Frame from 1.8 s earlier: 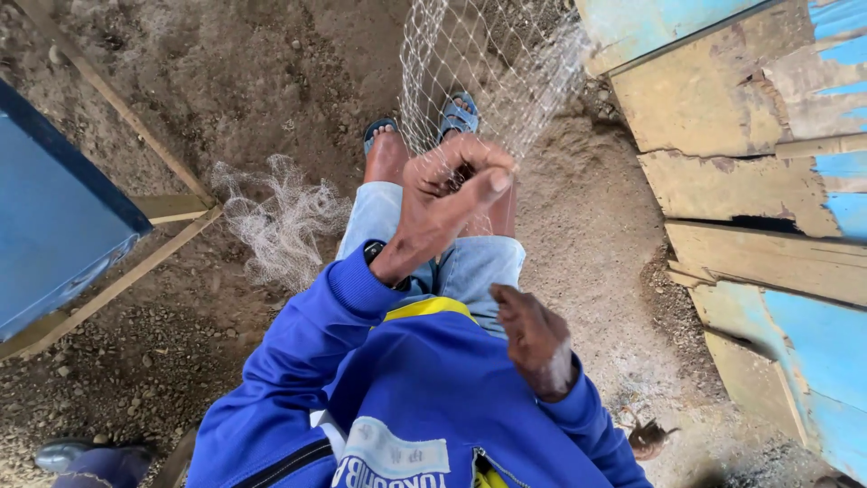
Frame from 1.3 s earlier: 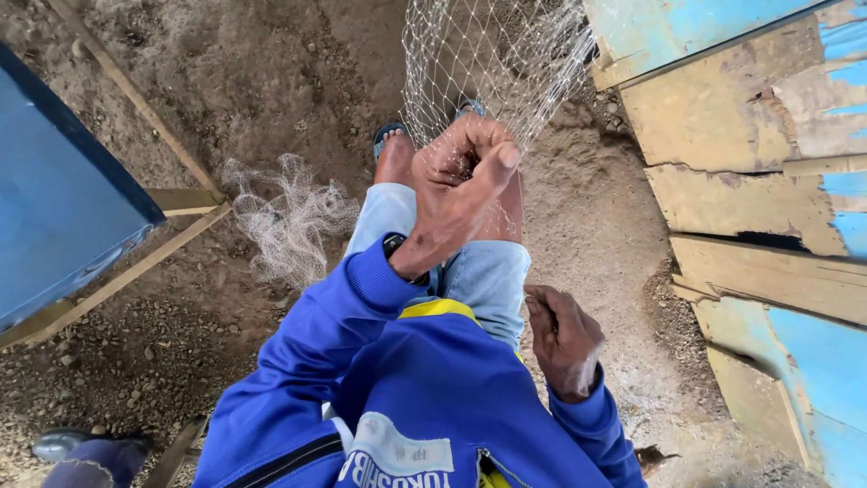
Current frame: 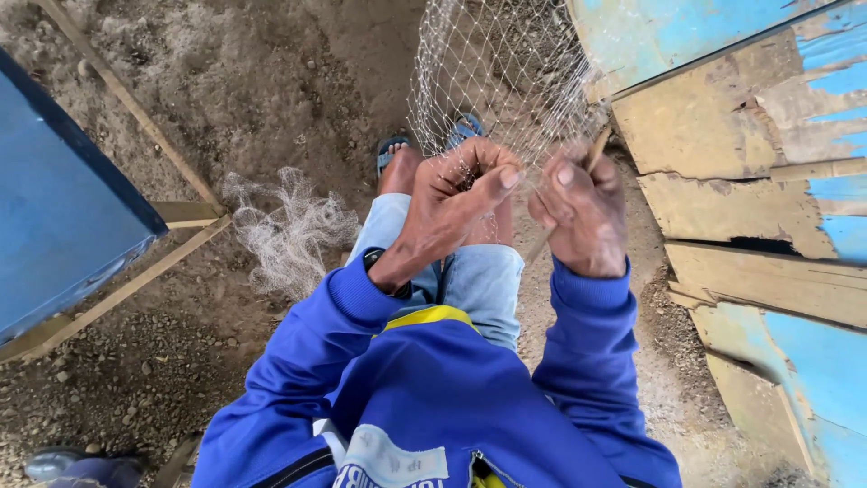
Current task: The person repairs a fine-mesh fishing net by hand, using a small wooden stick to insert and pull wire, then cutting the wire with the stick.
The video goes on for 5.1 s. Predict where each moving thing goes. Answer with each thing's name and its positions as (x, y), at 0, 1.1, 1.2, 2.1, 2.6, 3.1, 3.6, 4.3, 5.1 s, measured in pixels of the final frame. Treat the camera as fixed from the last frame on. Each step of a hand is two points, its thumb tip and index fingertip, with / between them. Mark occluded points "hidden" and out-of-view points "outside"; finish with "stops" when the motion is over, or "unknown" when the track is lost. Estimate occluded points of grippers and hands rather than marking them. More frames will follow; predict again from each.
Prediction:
white fine-mesh fishing net: (499, 75) (509, 78) (508, 75) (538, 82) (538, 85) (533, 89) (539, 93) stops
thin wooden netting stick: (569, 194) (546, 233) (542, 234) (566, 207) (580, 191) (576, 187) (527, 234) (407, 363) (430, 367)
left hand: (515, 177)/(516, 179) (509, 153)/(516, 159) (507, 156)/(517, 160) (545, 171)/(555, 165) (552, 173)/(560, 168) (540, 172)/(551, 166) (542, 182)/(553, 175) (545, 188)/(553, 174) (549, 191)/(558, 180)
right hand: (567, 162)/(556, 159) (550, 199)/(557, 198) (546, 198)/(551, 193) (560, 404)/(557, 378) (599, 203)/(599, 196) (603, 197)/(598, 186) (475, 274)/(489, 273) (350, 424)/(331, 416) (359, 429)/(342, 441)

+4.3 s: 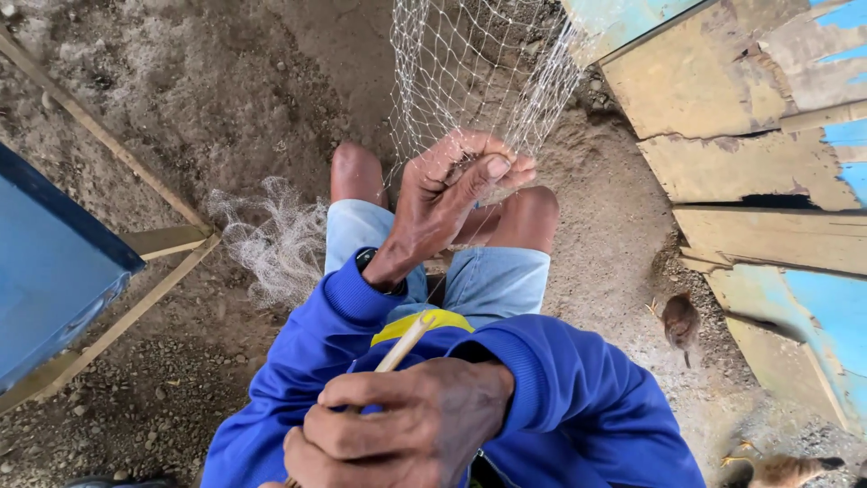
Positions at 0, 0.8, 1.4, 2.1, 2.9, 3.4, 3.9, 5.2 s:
white fine-mesh fishing net: (477, 75) (480, 79) (486, 84) (509, 87) (502, 90) (509, 95) (512, 96) (524, 93)
thin wooden netting stick: (379, 371) (397, 375) hidden hidden hidden hidden hidden hidden
left hand: (500, 176)/(507, 160) (505, 179)/(513, 166) (507, 182)/(516, 166) (522, 193)/(527, 177) (523, 193)/(529, 174) (525, 196)/(533, 183) (531, 200)/(539, 186) (535, 188)/(547, 183)
right hand: (323, 441)/(301, 435) (324, 447)/(307, 462) (477, 312)/(460, 304) (514, 270)/(507, 265) (510, 274)/(503, 268) (477, 292)/(471, 270) (470, 289)/(466, 265) (486, 294)/(477, 267)

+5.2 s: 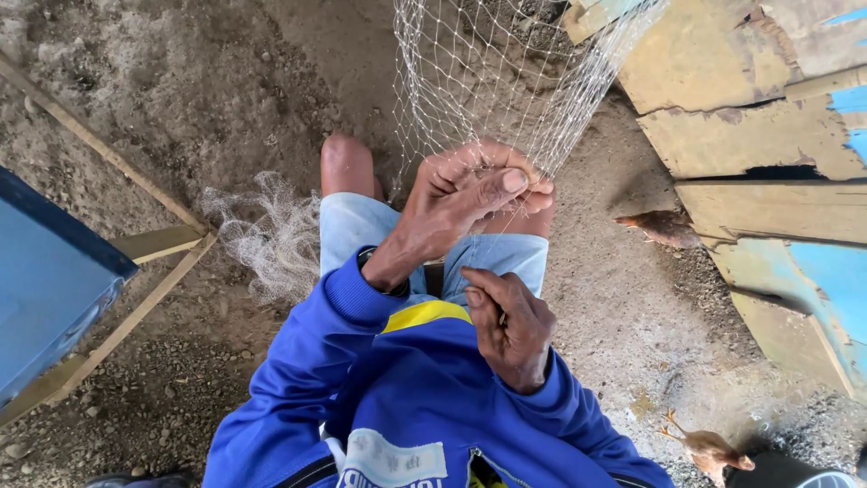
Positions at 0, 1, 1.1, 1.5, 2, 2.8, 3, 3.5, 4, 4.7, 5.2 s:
white fine-mesh fishing net: (499, 79) (514, 75) (510, 77) (486, 61) (480, 59) (483, 73) (481, 74) (462, 68) (461, 61) (474, 58) (482, 61)
thin wooden netting stick: hidden hidden hidden hidden (577, 175) (576, 185) (568, 192) (567, 186) (498, 191) (429, 297) (329, 359)
left hand: (516, 179)/(530, 172) (545, 217)/(554, 195) (543, 215)/(551, 191) (519, 170)/(537, 167) (512, 169)/(535, 163) (515, 185)/(532, 184) (513, 194)/(531, 190) (492, 188)/(514, 182) (498, 183)/(516, 170) (514, 181)/(529, 162) (509, 184)/(516, 165)
right hand: (474, 290)/(463, 262) (428, 301)/(426, 269) (417, 308)/(422, 265) (600, 270)/(587, 234) (625, 191)/(608, 174) (601, 180)/(588, 182) (590, 182)/(598, 178) (651, 144)/(648, 125) (585, 204)/(624, 110) (346, 379)/(329, 370) (235, 482)/(200, 478)

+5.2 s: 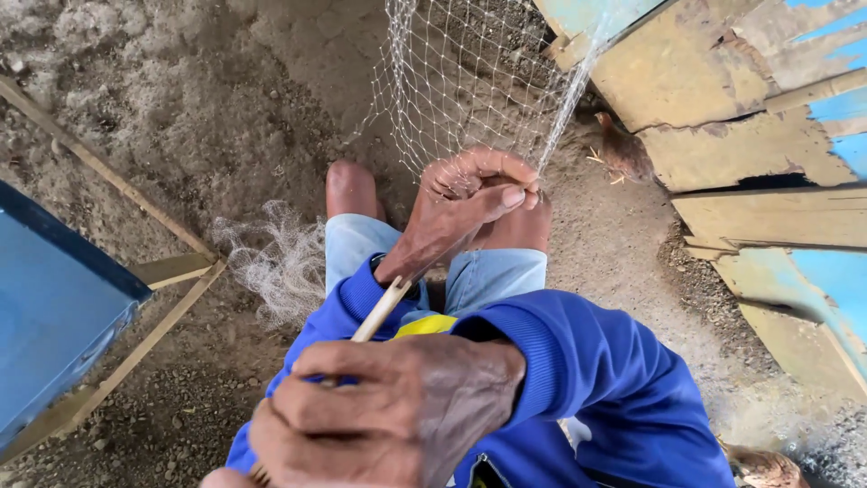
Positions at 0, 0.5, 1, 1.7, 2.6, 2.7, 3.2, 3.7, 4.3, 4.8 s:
white fine-mesh fishing net: (481, 81) (457, 83) (450, 72) (437, 54) (424, 73) (424, 73) (437, 56) (422, 66) (424, 74) (434, 80)
thin wooden netting stick: (345, 355) (333, 366) (339, 404) hidden (525, 152) (517, 148) (552, 153) (573, 77) (732, 385) (474, 410)
left hand: (510, 191)/(515, 173) (505, 195)/(501, 177) (509, 179)/(504, 170) (487, 168)/(482, 150) (460, 156)/(473, 159) (463, 157)/(477, 162) (481, 155)/(479, 139) (459, 161)/(467, 160) (486, 186)/(478, 169) (488, 196)/(487, 183)
right hand: (259, 470)/(228, 464) (225, 440)/(191, 457) (196, 462)/(219, 481) (478, 189)/(473, 168) (542, 148)/(530, 143) (535, 148)/(525, 139) (577, 153)/(575, 131) (545, 115)/(542, 107) (800, 406)/(782, 389) (473, 414)/(472, 404)

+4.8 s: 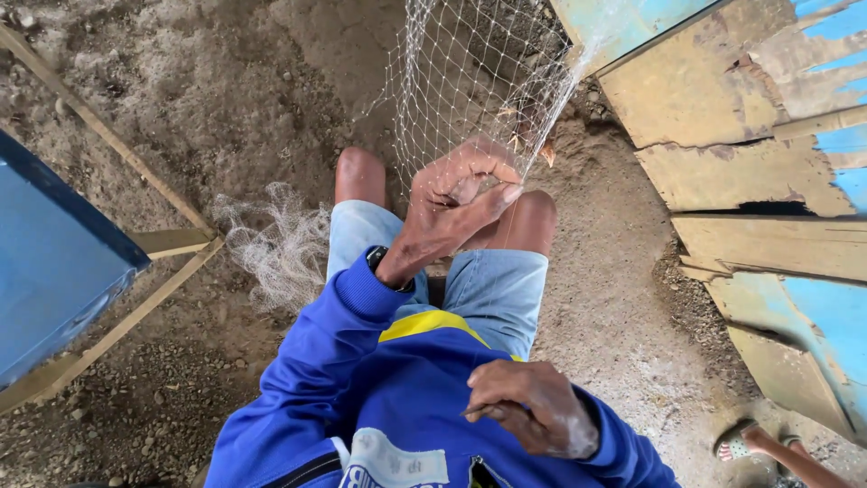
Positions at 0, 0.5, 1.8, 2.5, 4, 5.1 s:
white fine-mesh fishing net: (474, 79) (480, 84) (460, 78) (474, 69) (454, 64) (450, 82)
thin wooden netting stick: (481, 411) (396, 415) hidden (528, 158) (522, 263) (613, 89)
left hand: (514, 200)/(515, 186) (515, 209)/(513, 190) (480, 172)/(492, 174) (496, 186)/(507, 168) (487, 169)/(491, 164) (469, 169)/(482, 183)
right hand: (479, 414)/(480, 404) (420, 419)/(401, 402) (565, 166)/(564, 153) (509, 161)/(505, 167) (536, 322)/(539, 337) (548, 143)/(540, 139)

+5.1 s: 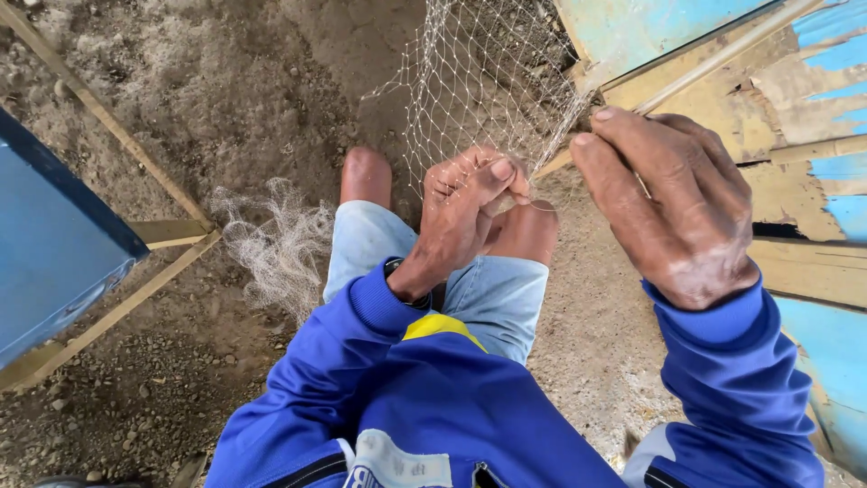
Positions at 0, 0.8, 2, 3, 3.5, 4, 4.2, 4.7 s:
thin wooden netting stick: (657, 98) hidden (647, 100) (629, 102) (656, 99) (650, 100) (666, 101) (647, 108)
left hand: (503, 170)/(515, 185) (512, 186)/(518, 199) (499, 174)/(506, 186) (501, 174)/(515, 185) (505, 179)/(521, 186) (510, 177)/(529, 188) (513, 177)/(531, 186) (519, 177)/(539, 180)

